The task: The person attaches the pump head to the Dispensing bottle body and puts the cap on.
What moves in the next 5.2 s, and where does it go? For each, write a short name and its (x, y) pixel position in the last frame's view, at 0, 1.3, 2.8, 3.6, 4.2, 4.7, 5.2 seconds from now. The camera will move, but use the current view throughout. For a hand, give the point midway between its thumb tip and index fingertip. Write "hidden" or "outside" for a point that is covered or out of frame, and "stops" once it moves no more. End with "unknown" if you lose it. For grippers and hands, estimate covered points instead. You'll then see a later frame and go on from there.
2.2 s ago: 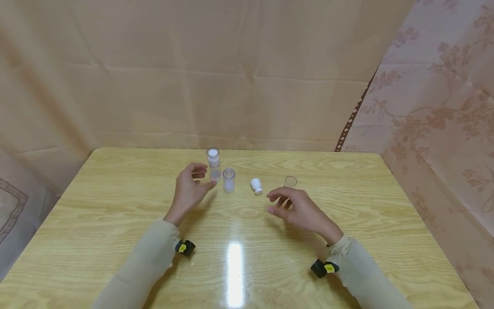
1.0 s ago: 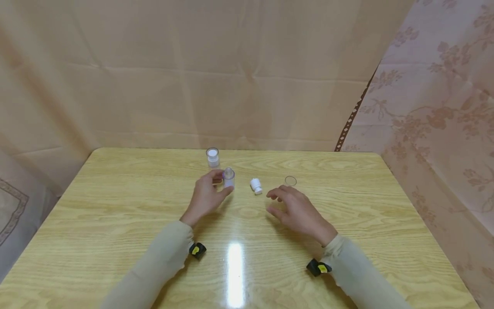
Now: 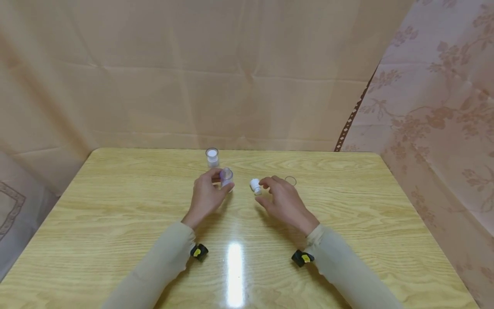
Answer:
clear dispensing bottle body: (227, 179) (221, 181) (234, 184) (236, 187) (238, 191) (241, 195) (244, 197)
white pump head: (255, 185) (255, 185) (277, 188) (279, 184) (281, 179) (280, 177) (274, 181)
left hand: (231, 178) (227, 182) (239, 184) (241, 187) (244, 192) (246, 195) (249, 198)
right hand: (258, 192) (255, 186) (273, 188) (275, 185) (278, 180) (277, 177) (272, 181)

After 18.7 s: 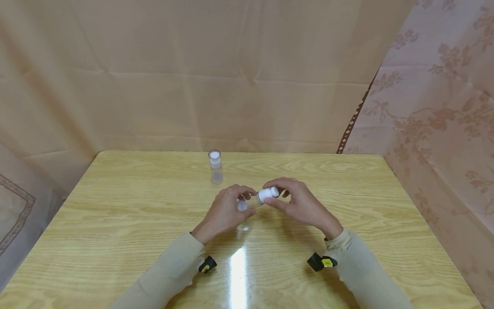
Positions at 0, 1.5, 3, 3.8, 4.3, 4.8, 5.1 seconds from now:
right hand: (264, 196) (265, 195) (286, 185) (288, 185) (284, 182) (286, 180) (287, 179)

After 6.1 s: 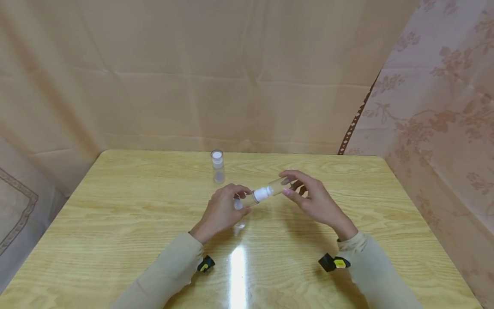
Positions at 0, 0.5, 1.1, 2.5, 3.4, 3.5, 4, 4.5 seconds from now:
white pump head: (263, 193) (265, 193) (267, 192) (269, 192) (271, 192) (271, 192) (264, 182) (256, 182)
clear plastic cap: (279, 185) (277, 187) (274, 189) (272, 191) (274, 191) (274, 191) (265, 180) (256, 180)
left hand: (252, 202) (253, 202) (255, 202) (258, 201) (260, 201) (260, 201) (257, 195) (257, 192)
right hand: (282, 183) (280, 185) (277, 187) (271, 191) (273, 192) (273, 191) (279, 183) (280, 187)

